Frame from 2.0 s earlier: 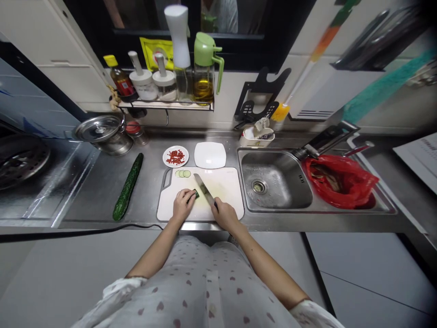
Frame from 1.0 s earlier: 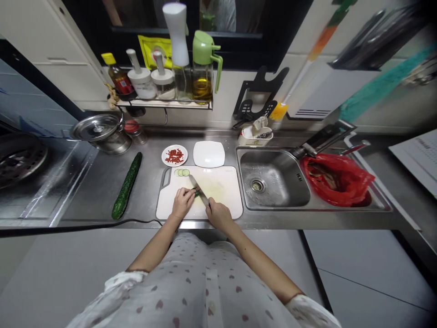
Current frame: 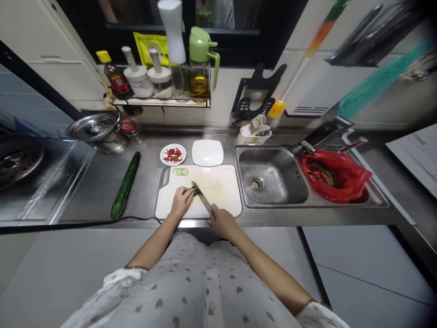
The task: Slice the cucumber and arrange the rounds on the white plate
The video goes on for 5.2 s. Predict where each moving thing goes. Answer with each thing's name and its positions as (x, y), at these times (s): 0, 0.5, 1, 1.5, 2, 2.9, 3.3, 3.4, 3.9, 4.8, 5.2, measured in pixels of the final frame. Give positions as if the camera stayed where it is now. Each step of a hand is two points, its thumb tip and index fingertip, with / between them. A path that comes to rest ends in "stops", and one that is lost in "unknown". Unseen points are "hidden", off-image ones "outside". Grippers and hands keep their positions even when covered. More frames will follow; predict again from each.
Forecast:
right hand: (213, 213)/(212, 212) (209, 208)/(208, 206) (212, 214)/(211, 214) (208, 208)/(207, 206) (212, 214)/(210, 212) (210, 213)/(209, 211) (208, 210)/(207, 208) (208, 210)/(206, 208) (208, 209)/(206, 207) (206, 206)/(204, 204) (206, 206)/(204, 204)

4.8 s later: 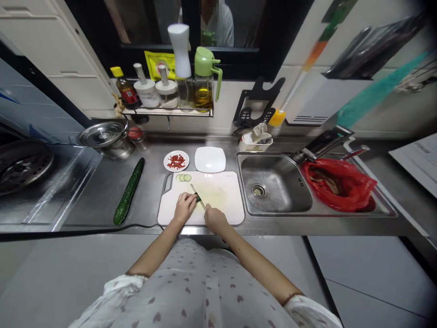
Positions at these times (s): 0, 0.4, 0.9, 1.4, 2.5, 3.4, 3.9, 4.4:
kitchen knife: (201, 201) (200, 200) (207, 211) (202, 204) (211, 198) (225, 204) (226, 202) (228, 200)
round cucumber slice: hidden hidden hidden hidden (206, 192) (212, 194) (213, 190) (193, 181)
left hand: (195, 199)/(198, 195) (195, 199)/(198, 195) (195, 199)/(197, 195) (195, 199)/(197, 195) (195, 199)/(195, 193) (210, 196)/(210, 189) (209, 189)/(209, 187) (191, 182)/(188, 180)
right hand: (208, 213)/(206, 211) (208, 212)/(206, 210) (216, 225)/(213, 222) (209, 216)/(208, 213) (219, 210)/(220, 208) (231, 215)/(231, 206) (234, 213)/(234, 206) (237, 213)/(237, 206)

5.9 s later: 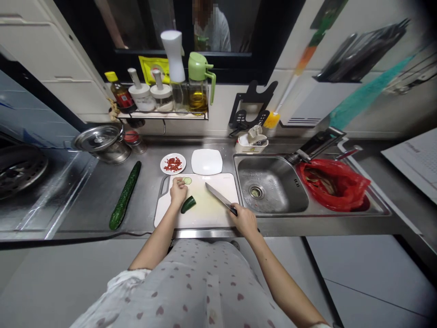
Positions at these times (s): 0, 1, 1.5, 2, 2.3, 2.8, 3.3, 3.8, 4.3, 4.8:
kitchen knife: (223, 200) (205, 200) (202, 202) (202, 204) (201, 203) (201, 205) (203, 210) (200, 205) (197, 202) (197, 203)
left hand: (184, 187)/(182, 180) (189, 201)/(192, 197) stops
right hand: (231, 210)/(231, 208) (212, 210)/(213, 211) (209, 213)/(210, 212) (209, 215)/(209, 214) (209, 215)/(209, 215) (210, 218)/(208, 216) (212, 224)/(211, 223) (208, 218)/(206, 216) (206, 216)/(204, 214) (205, 216)/(203, 214)

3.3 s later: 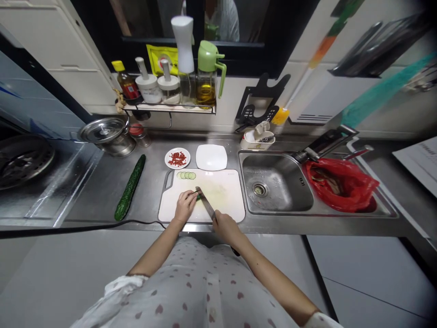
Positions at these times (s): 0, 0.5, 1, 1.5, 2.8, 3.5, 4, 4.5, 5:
kitchen knife: (208, 205) (205, 201) (202, 197) (201, 198) (203, 203) (203, 203) (204, 205) (199, 195) (203, 203)
right hand: (217, 220)/(215, 219) (213, 213)/(211, 212) (210, 212)/(208, 210) (209, 211)/(208, 209) (211, 215)/(208, 213) (212, 216)/(209, 214) (212, 217)/(210, 215) (206, 208)/(205, 206) (211, 215)/(209, 213)

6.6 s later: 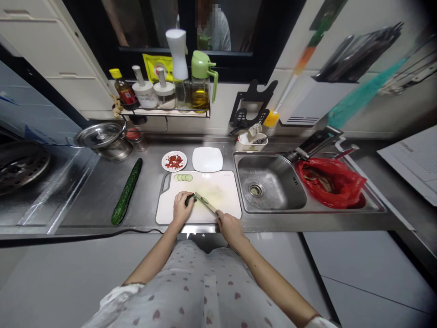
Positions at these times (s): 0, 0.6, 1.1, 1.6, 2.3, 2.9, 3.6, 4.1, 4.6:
kitchen knife: (210, 206) (217, 206) (221, 205) (222, 203) (221, 202) (220, 202) (217, 199) (211, 199) (201, 201)
round cucumber slice: (203, 200) (204, 195) (206, 192) (194, 182) (192, 178) stops
left hand: (191, 198)/(193, 194) (203, 197)/(204, 190) (203, 191)/(201, 192) (191, 183)/(189, 182) (192, 180)/(189, 176) (191, 180)/(188, 175) (193, 202)/(191, 195) stops
right hand: (219, 219)/(218, 215) (222, 216)/(220, 205) (227, 217)/(226, 206) (230, 217)/(229, 207) (230, 217)/(229, 207) (229, 216)/(228, 207) (225, 212)/(224, 209) (220, 212)/(219, 212) (211, 214)/(210, 214)

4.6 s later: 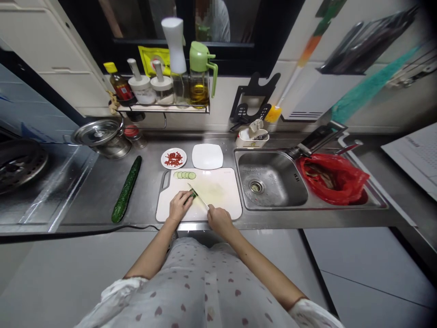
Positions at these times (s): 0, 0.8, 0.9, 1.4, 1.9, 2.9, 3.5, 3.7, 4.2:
kitchen knife: (201, 199) (199, 198) (199, 198) (197, 195) (196, 194) (194, 192) stops
right hand: (211, 211)/(210, 212) (209, 212)/(207, 211) (209, 212)/(207, 211) (207, 210)/(205, 209) (205, 207)/(203, 206) (202, 203)/(200, 202) stops

